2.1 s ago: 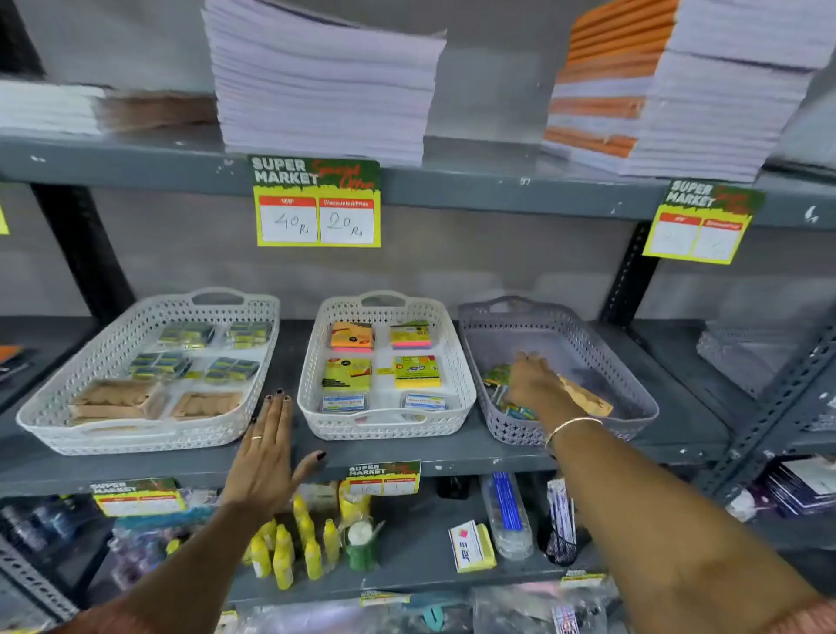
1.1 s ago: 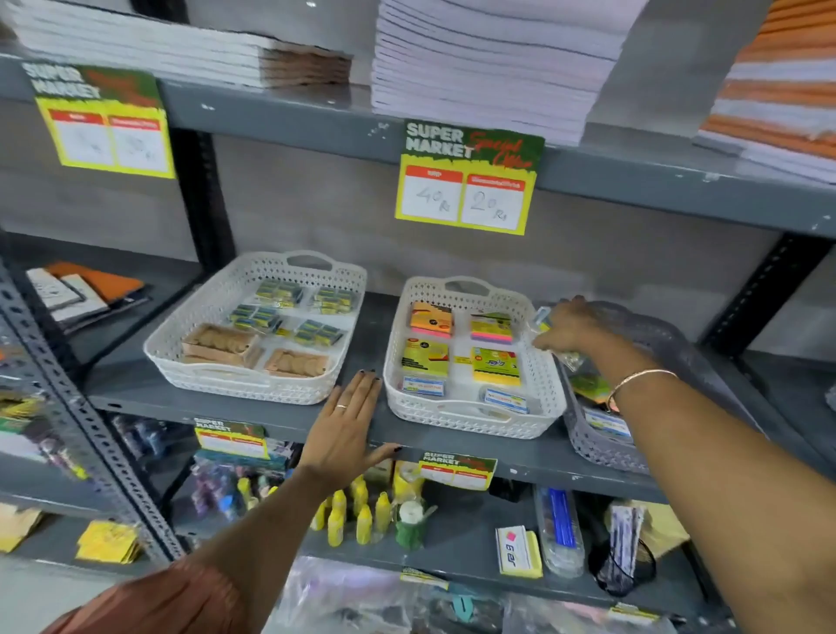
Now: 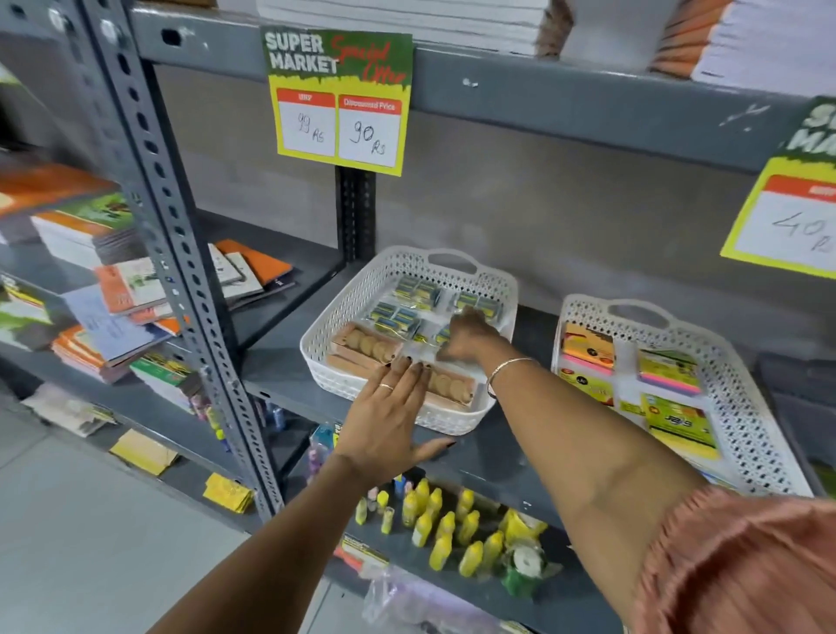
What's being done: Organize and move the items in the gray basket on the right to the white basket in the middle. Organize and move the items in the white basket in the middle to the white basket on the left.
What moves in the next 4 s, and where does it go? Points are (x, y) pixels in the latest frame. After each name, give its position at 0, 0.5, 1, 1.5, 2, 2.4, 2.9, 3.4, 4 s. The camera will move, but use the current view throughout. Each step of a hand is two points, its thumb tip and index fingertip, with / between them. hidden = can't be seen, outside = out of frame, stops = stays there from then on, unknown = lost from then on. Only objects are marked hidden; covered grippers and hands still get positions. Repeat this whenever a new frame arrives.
tan box of round wooden pieces: outside outside outside outside (516, 303) (427, 367) (452, 382) stops
left hand: (451, 432)/(411, 377) (491, 413)/(437, 357) (662, 513)/(596, 432) (686, 531)/(620, 426) (450, 410)/(403, 330) (417, 432)/(374, 342) (461, 430)/(418, 357) (585, 525)/(524, 419) (573, 516)/(511, 436)
right hand: (441, 349)/(457, 321) (707, 367)/(716, 350) outside outside (495, 321)/(515, 294) (409, 383)/(435, 354) (513, 343)/(524, 311) outside outside

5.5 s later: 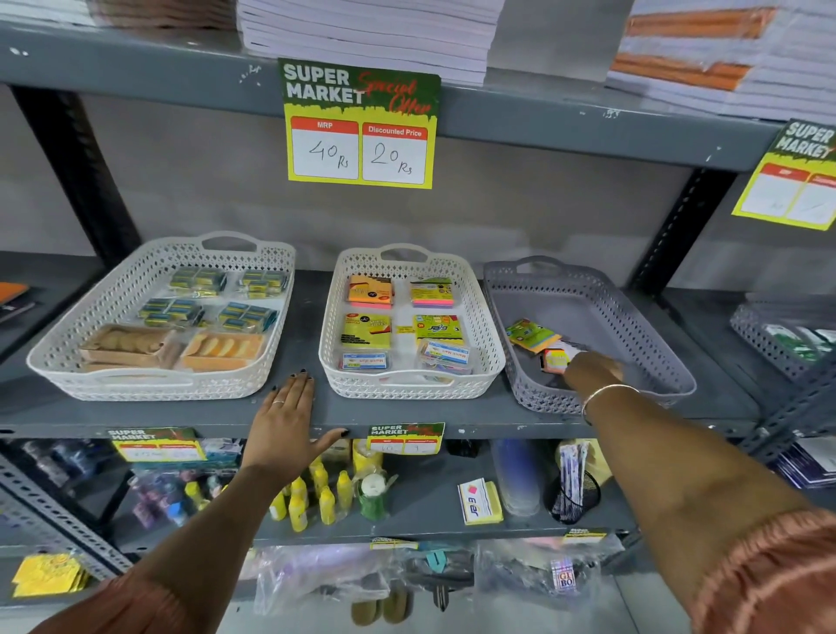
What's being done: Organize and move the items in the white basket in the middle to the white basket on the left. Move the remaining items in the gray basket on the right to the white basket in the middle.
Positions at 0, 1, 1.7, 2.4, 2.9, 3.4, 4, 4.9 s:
clear box with blue-white label: (562, 380) (352, 345) (366, 352) stops
green sticky note pack: (532, 335) (532, 335) (532, 335) (514, 330) (510, 294) (427, 316) (428, 324) (438, 325)
left hand: (345, 417)/(301, 391) (344, 424)/(305, 378) (346, 424)/(306, 376) (344, 424)/(304, 381) (345, 419)/(301, 385) (343, 416)/(302, 402) (343, 418)/(301, 403) (380, 389)/(339, 344)
right hand: (575, 377)/(576, 371) (337, 360)/(354, 331) (410, 292)/(423, 281) (523, 331)/(536, 315) (495, 297)/(536, 279) (419, 319)/(453, 298) (429, 318)/(456, 304) (544, 360)/(578, 348)

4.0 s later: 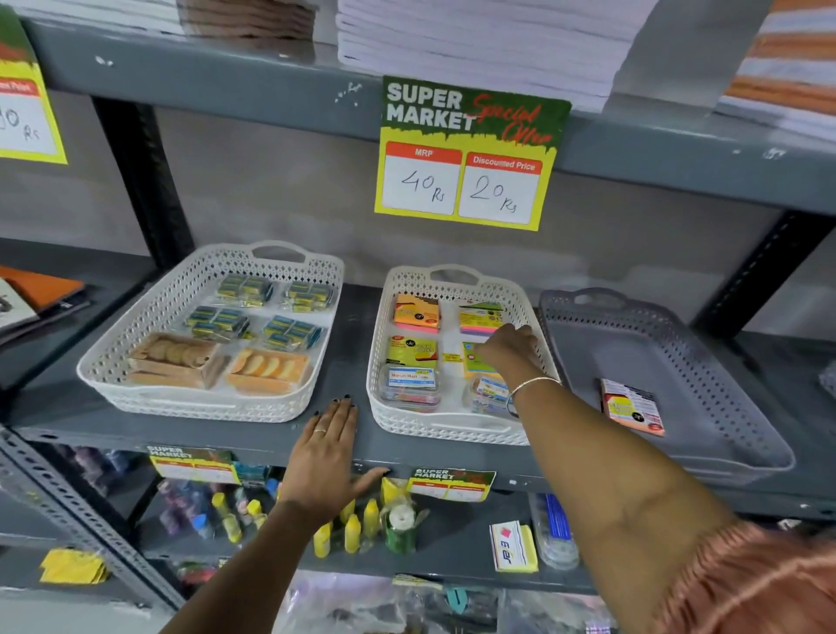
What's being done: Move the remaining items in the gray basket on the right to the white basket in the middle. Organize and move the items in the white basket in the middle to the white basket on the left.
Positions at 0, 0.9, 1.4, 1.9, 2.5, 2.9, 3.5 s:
orange-pink sticky note pack with printed label: (631, 407) (621, 393) (598, 325) (413, 318) (405, 346) (415, 348) (415, 348)
left hand: (386, 455)/(341, 429) (431, 430)/(388, 372) (434, 433)/(396, 357) (385, 462)/(348, 386) (381, 460)/(345, 384) (392, 414)/(367, 368) (414, 397)/(419, 361)
right hand: (480, 349)/(509, 335) (604, 406)/(644, 395) (579, 334)/(627, 326) (400, 319)/(453, 305) (395, 341)/(432, 326) (456, 327)/(464, 327) (497, 411)/(478, 368)

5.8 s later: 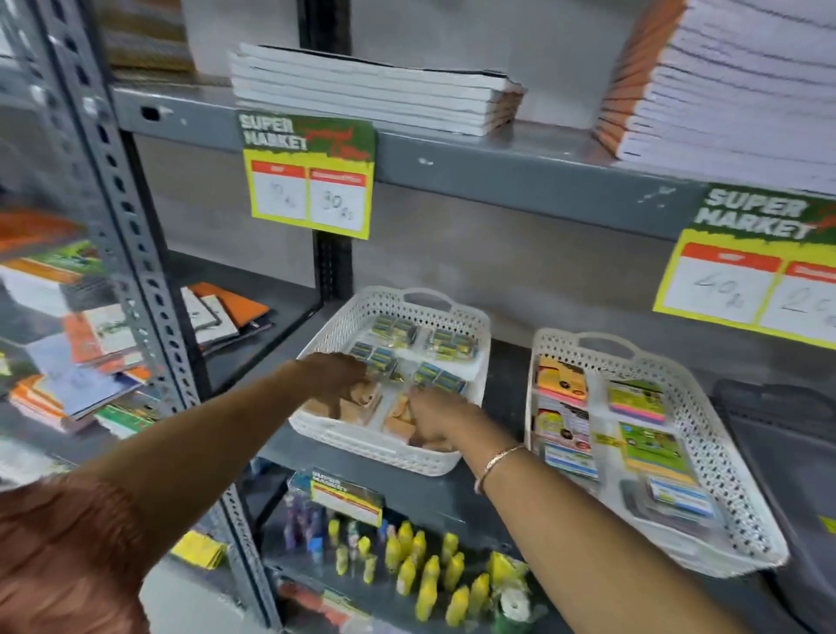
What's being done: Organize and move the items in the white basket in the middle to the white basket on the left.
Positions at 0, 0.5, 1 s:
tan box of round wooden pieces: (404, 416) (398, 413) (422, 421)
right hand: (411, 439)/(413, 394) (405, 438)/(403, 391) (442, 392)/(441, 375)

